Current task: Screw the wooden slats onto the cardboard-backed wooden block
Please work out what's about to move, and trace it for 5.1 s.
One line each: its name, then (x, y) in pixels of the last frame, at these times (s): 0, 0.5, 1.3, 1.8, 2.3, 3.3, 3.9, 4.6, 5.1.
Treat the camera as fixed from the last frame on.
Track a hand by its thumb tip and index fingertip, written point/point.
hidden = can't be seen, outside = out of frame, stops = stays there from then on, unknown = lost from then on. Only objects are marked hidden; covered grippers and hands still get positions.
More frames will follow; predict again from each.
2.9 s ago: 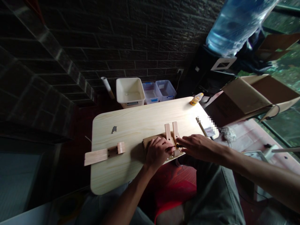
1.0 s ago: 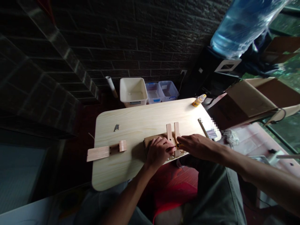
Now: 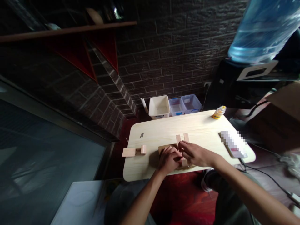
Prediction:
small yellow-handled screwdriver: (181, 153) (185, 148) (187, 146) (184, 147) (185, 143) (184, 150) (183, 150) stops
left hand: (181, 159)/(180, 158) (183, 156)/(181, 156) stops
right hand: (181, 154)/(179, 153) (184, 144)/(182, 150) (192, 148)/(183, 149) (189, 152)/(180, 150) (188, 148)/(181, 148) (188, 153)/(186, 156) (185, 153)/(183, 154) (183, 154)/(181, 153) (182, 155)/(181, 154)

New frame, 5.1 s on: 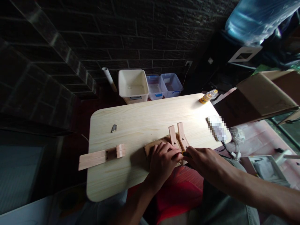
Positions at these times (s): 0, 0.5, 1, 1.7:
right hand: (188, 160)/(186, 158) (192, 154)/(189, 160) stops

